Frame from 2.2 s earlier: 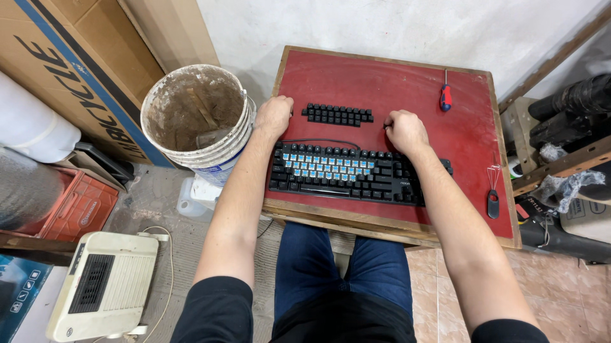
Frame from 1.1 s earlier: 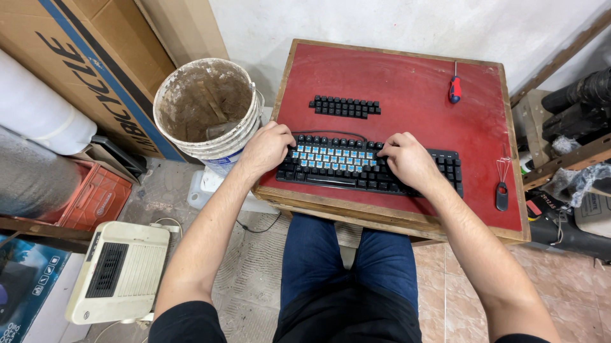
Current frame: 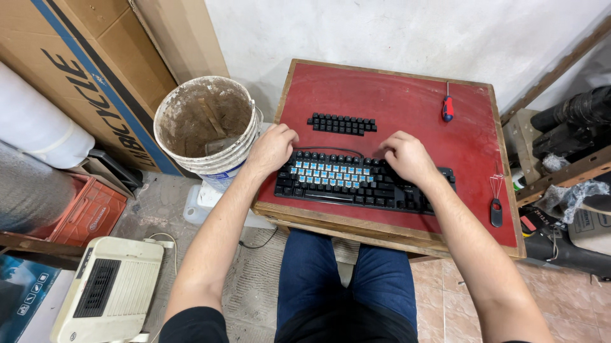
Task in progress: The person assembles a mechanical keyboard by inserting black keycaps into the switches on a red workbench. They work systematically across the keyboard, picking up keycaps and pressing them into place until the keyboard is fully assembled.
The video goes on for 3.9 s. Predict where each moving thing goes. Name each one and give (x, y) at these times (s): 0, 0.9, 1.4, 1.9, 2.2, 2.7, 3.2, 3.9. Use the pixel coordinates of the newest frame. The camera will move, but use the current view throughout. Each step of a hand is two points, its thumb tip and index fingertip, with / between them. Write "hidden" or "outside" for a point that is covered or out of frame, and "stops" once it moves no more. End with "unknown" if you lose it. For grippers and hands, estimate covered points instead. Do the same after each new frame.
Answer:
black keycap: (309, 121) (297, 128) (291, 167) (292, 169) (291, 170) (291, 169) (291, 169) hidden
black keycap: (374, 128) (378, 140) (364, 173) (369, 176) (371, 176) (368, 177) (368, 177) hidden
black keycap: (315, 115) (315, 115) (315, 115) (315, 115) (315, 115) (315, 115) (304, 118) (295, 160)
black keycap: (372, 121) (372, 121) (372, 121) (372, 121) (372, 121) (372, 121) (378, 129) (362, 166)
left hand: (291, 144)/(293, 144) (299, 133)/(296, 128) (290, 168)/(290, 164) (287, 169)/(287, 169) (283, 171)/(288, 171) (295, 134)/(298, 126) (303, 123)/(302, 118) (293, 160)/(293, 157)
right hand: (388, 151)/(380, 148) (381, 142)/(380, 137) (369, 177)/(366, 173) (379, 178)/(374, 178) (381, 179)/(375, 179) (385, 141)/(380, 133) (380, 134)/(379, 128) (367, 171)/(365, 168)

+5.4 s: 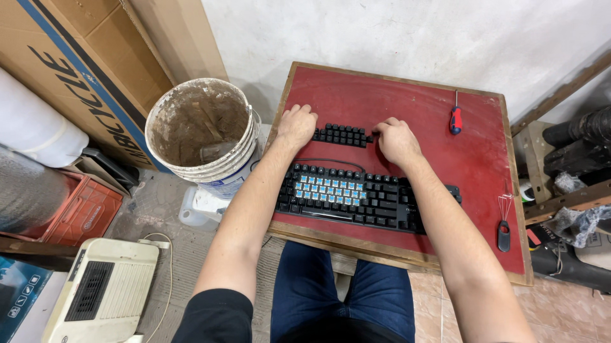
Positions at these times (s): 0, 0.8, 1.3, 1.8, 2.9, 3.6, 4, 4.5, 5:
black keycap: (316, 125) (304, 141) (305, 169) (303, 170) (305, 168) hidden hidden hidden hidden
black keycap: (375, 131) (363, 171) (359, 176) (360, 176) (360, 174) hidden hidden hidden hidden
black keycap: hidden (315, 133) (315, 133) (315, 133) (308, 132) (309, 147) (301, 189) stops
black keycap: hidden (361, 139) (361, 139) (361, 139) (367, 143) (361, 161) (358, 197) stops
left hand: (311, 124)/(313, 125) (303, 147)/(304, 141) (303, 172)/(303, 169) (295, 176)/(303, 169) (306, 137)/(308, 139) (308, 150)/(309, 145) (298, 188)/(301, 185) (289, 189)/(298, 185) (289, 188)/(296, 183)
right hand: (384, 136)/(376, 131) (367, 175)/(365, 170) (364, 180)/(364, 178) (370, 178)/(364, 178) (372, 146)/(367, 145) (363, 164)/(364, 157) (360, 195)/(358, 191) stops

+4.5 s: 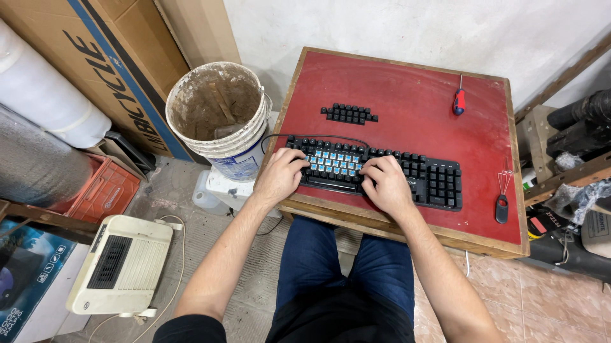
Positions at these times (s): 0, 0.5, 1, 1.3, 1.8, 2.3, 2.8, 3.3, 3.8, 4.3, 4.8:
black keycap: (324, 111) (324, 111) (324, 111) (324, 111) (324, 111) (324, 111) (324, 111) (316, 115) (307, 133) (309, 159) (309, 162)
black keycap: (374, 118) (374, 118) (374, 118) (374, 118) (374, 118) (374, 118) (374, 118) (374, 118) (375, 121) (369, 162) (368, 169)
left hand: (298, 169)/(306, 166) (297, 168)/(305, 163) (320, 176)/(311, 162) (320, 175)/(311, 164) (318, 175)/(307, 162) (319, 175)/(312, 169) (321, 122)/(323, 115) (315, 120)/(317, 116) (307, 139)/(308, 132) (308, 161)/(308, 159) (304, 163)/(307, 162)
right hand: (367, 174)/(362, 174) (364, 177)/(363, 172) (355, 182)/(363, 172) (354, 181)/(362, 171) (356, 182)/(363, 171) (354, 182)/(360, 173) (382, 131)/(384, 124) (383, 129)/(385, 120) (377, 127)/(376, 120) (374, 163)/(372, 157) (377, 173)/(371, 170)

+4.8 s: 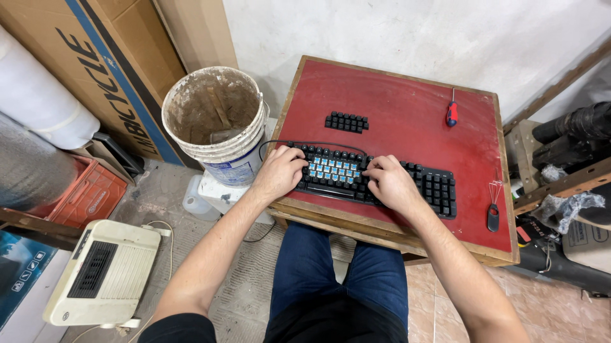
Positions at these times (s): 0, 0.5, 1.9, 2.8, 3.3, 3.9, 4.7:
black keycap: (334, 114) (334, 114) (322, 107) (313, 136) (317, 148) (317, 152) (318, 156)
black keycap: (366, 119) (366, 119) (381, 122) (365, 154) (360, 156) (355, 157) (357, 161)
left hand: (301, 167)/(304, 166) (304, 152)/(309, 148) (320, 109)/(319, 106) (312, 141)/(321, 127) (315, 154)/(322, 143) (316, 154)/(318, 151) (318, 119)/(326, 114)
right hand: (373, 179)/(367, 176) (376, 165)/(370, 160) (382, 125)/(381, 119) (369, 155)/(366, 147) (363, 159)/(361, 151) (360, 162)/(356, 158) (379, 131)/(374, 123)

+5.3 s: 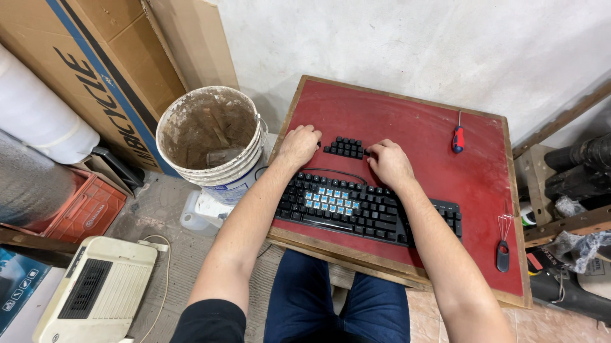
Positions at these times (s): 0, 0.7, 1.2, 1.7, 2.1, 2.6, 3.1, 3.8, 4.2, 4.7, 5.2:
black keycap: (319, 144) (310, 173) (311, 188) (311, 189) (311, 188) hidden hidden hidden hidden hidden hidden
black keycap: (368, 154) (360, 189) (357, 198) (358, 196) (357, 196) hidden hidden hidden hidden hidden hidden
black keycap: (327, 150) (327, 150) (327, 150) (327, 150) (327, 150) (321, 149) (313, 193) (311, 201) (311, 202) (311, 204) hidden
black keycap: hidden (361, 153) (361, 153) (361, 153) (361, 153) (362, 160) (348, 202) (350, 203) (350, 205) (350, 205) hidden
black keycap: hidden hidden hidden hidden hidden (352, 151) (352, 151) (352, 151) (352, 151) (357, 153) (355, 165)
left hand: (317, 148)/(317, 142) (311, 176)/(313, 170) (307, 190)/(308, 188) (305, 191)/(307, 190) (319, 152)/(327, 144) (320, 152)/(320, 149) (312, 193)/(313, 190) (300, 198)/(306, 198) (304, 190)/(308, 191) (327, 151)/(335, 149) (330, 161)/(330, 157)
right hand: (371, 159)/(369, 152) (363, 192)/(361, 185) (363, 202)/(360, 200) (369, 199)/(361, 197) (367, 161)/(364, 149) (365, 162)/(367, 159) (355, 204)/(352, 198) (363, 206)/(355, 205) (371, 176)/(365, 173) (364, 162)/(357, 152) (358, 168)/(359, 163)

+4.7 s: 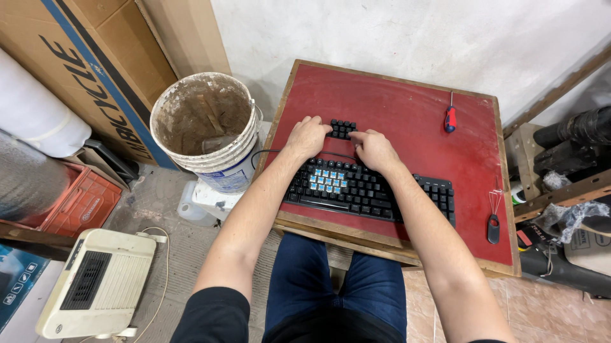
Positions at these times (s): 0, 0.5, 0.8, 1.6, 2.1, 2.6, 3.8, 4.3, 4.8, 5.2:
black keycap: (330, 133) (322, 141) (315, 177) (314, 183) (314, 185) hidden hidden hidden hidden hidden
black keycap: (350, 137) (349, 150) (339, 182) (338, 187) (338, 188) hidden hidden hidden hidden hidden
black keycap: hidden (328, 127) (328, 127) (328, 127) (328, 127) (321, 135) (314, 179) stops
black keycap: (353, 131) (353, 131) (353, 131) (353, 131) (353, 131) (363, 140) (345, 184) stops
left hand: (321, 136)/(328, 135) (323, 146)/(323, 142) (316, 181)/(315, 177) (307, 181)/(311, 184) (319, 138)/(324, 132) (321, 138)/(322, 135) (305, 179)/(312, 178) (305, 178)/(312, 179) (320, 136)/(328, 126) (320, 130)/(330, 126)
right hand: (358, 146)/(350, 136) (352, 152)/(352, 147) (341, 184)/(340, 180) (349, 186)/(342, 187) (366, 147)/(361, 135) (365, 145)/(365, 141) (354, 187)/(350, 185) (356, 184)/(350, 182) (366, 142)/(362, 132) (361, 137)/(354, 128)

